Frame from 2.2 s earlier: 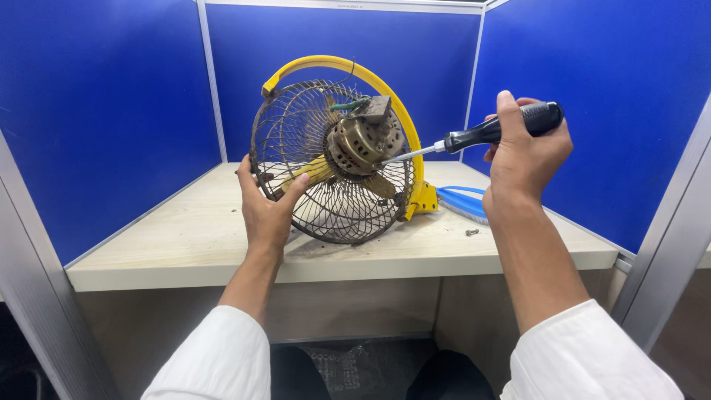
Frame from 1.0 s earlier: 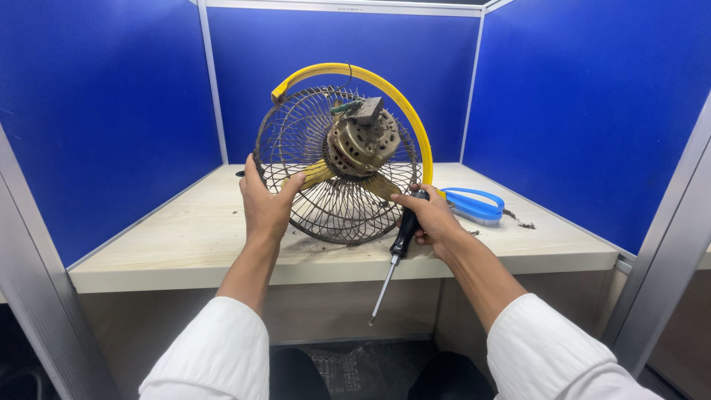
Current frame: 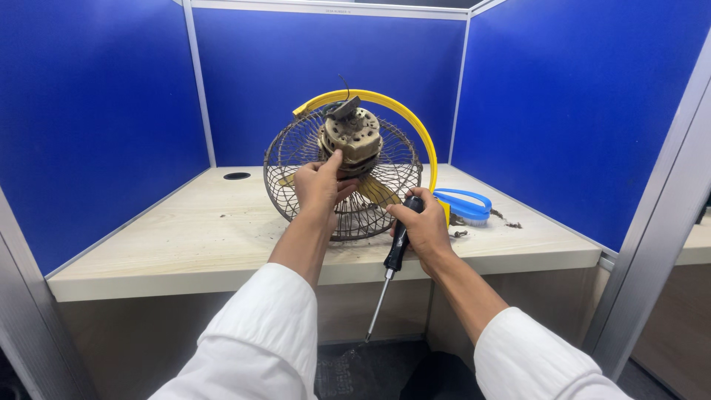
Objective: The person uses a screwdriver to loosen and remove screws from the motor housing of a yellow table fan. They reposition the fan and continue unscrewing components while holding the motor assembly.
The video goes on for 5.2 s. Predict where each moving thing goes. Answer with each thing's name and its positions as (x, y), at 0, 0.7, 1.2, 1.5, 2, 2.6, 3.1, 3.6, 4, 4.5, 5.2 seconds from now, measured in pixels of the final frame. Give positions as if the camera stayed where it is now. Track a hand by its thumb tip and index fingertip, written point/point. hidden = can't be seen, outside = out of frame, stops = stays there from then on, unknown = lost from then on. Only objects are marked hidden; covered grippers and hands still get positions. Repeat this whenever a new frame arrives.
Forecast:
yellow table fan with wire cage: (345, 166) (321, 160) (322, 161) (327, 165) (326, 160) (321, 156) (320, 155) (313, 155) (315, 153) stops
black-handled screwdriver: (392, 266) (393, 275) (395, 273) (397, 276) (398, 276) (404, 223) (380, 275) (370, 254) (370, 252) (453, 169) (400, 148)
left hand: (337, 155)/(338, 165) (335, 164)/(331, 171) (335, 162)/(338, 170) (332, 164)/(338, 173) (328, 156)/(331, 168) (335, 163)/(333, 174) (333, 166)/(331, 176) (328, 163)/(326, 172) (326, 164)/(325, 173) (323, 164)/(325, 171) (328, 163)/(331, 171)
right hand: (390, 208)/(404, 196) (377, 215)/(397, 187) (376, 212)/(394, 187) (372, 213)/(398, 188) (372, 214)/(400, 186) (407, 156)/(426, 169) (362, 212)/(384, 218) (354, 200)/(374, 206) (369, 194)/(381, 209) (495, 138)/(509, 141) (414, 124)/(442, 116)

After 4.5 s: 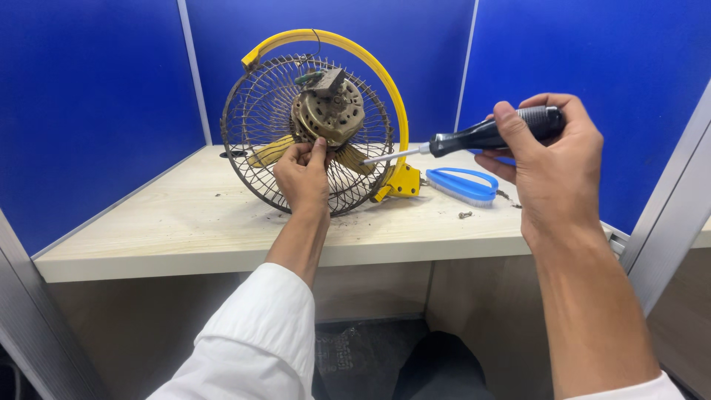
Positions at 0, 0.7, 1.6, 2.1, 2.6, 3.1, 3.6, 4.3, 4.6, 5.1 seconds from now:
black-handled screwdriver: (455, 142) (400, 118) (390, 93) (389, 96) (391, 107) (399, 103) (395, 101) (381, 95) stops
right hand: (500, 108)/(515, 111) (415, 92)/(445, 82) (415, 21)/(439, 46) (406, 39)/(423, 33) (421, 45)/(431, 57) (441, 51)/(447, 54) (429, 48)/(436, 50) (411, 58)/(414, 43) (416, 61)/(417, 49) (414, 66)/(414, 54)

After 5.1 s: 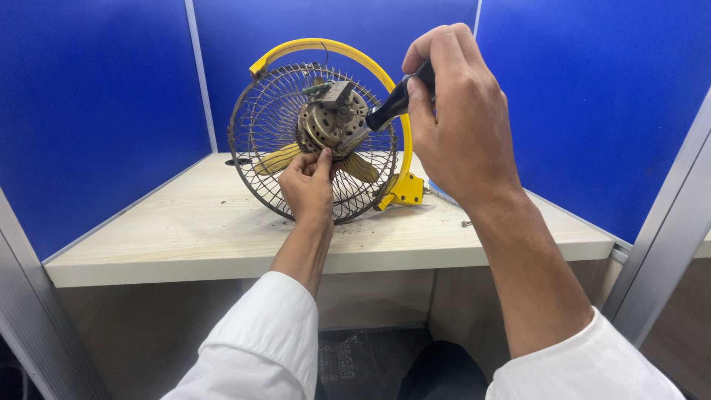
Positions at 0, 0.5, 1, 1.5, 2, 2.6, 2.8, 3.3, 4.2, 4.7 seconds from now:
black-handled screwdriver: (384, 112) (382, 118) (380, 126) (385, 125) (384, 125) (387, 130) (384, 127) (389, 130) (387, 123) (397, 136)
left hand: (327, 147)/(330, 153) (328, 148)/(331, 156) (328, 150)/(331, 158) (330, 152)/(333, 159) (332, 155)/(336, 159) stops
right hand: (414, 80)/(414, 69) (409, 71)/(421, 54) (399, 81)/(408, 84) (408, 72)/(423, 74) (398, 75)/(420, 67) (402, 98)/(421, 71) (394, 96)/(418, 68) (406, 88)/(424, 65) (406, 115)/(413, 81) (427, 98)/(427, 92)

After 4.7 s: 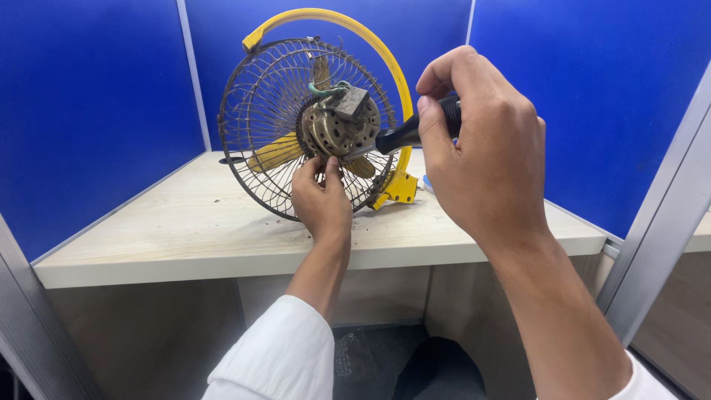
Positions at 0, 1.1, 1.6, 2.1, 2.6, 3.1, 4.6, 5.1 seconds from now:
black-handled screwdriver: (398, 138) (415, 141) (411, 132) (412, 132) (399, 131) (401, 134) (414, 139) (413, 153)
right hand: (429, 98)/(429, 92) (437, 112)/(471, 102) (437, 93)/(465, 83) (434, 104)/(463, 87) (419, 108)/(437, 84) (420, 118)/(437, 92) (452, 100)/(464, 104) (442, 139)/(455, 138)

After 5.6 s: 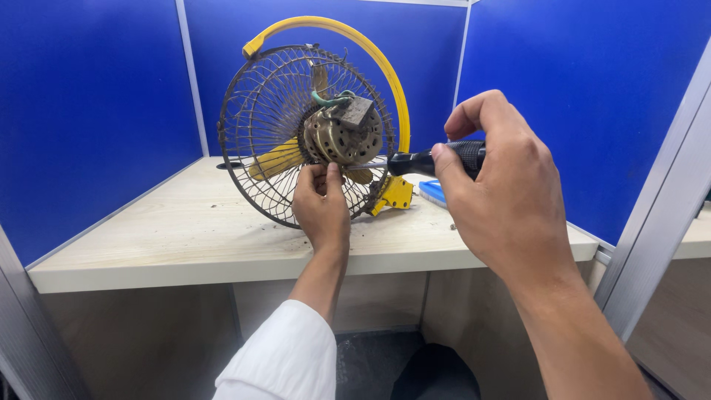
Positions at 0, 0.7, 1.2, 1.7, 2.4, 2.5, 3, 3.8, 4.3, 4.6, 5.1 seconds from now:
black-handled screwdriver: (409, 163) (415, 174) (411, 178) (411, 179) (411, 184) (412, 180) (415, 171) stops
right hand: (437, 144)/(456, 128) (444, 154)/(462, 154) (425, 165)/(457, 153) (426, 173)/(450, 169) (442, 151)/(452, 183) (438, 159)/(459, 174) (434, 158)/(474, 157) (445, 144)/(488, 149) (449, 152)/(488, 145) (446, 148)/(483, 137) (445, 144)/(482, 138)

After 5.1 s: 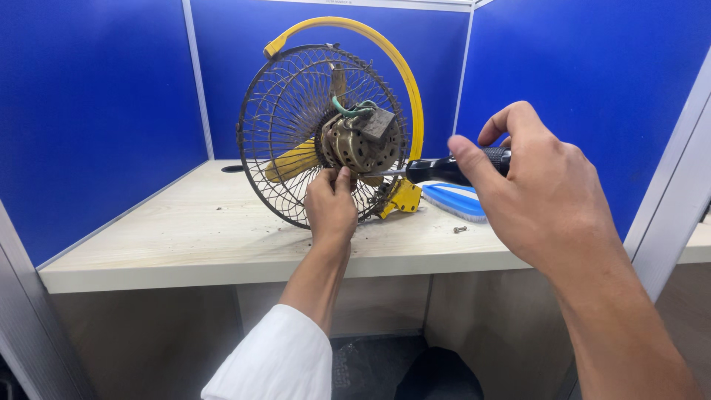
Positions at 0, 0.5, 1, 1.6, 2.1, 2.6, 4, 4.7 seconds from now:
right hand: (457, 148)/(493, 142) (456, 150)/(480, 142) (455, 162)/(469, 138) (451, 169)/(472, 132) (452, 158)/(478, 140) (459, 155)/(474, 134) (463, 148)/(493, 152) (462, 163)/(496, 147)

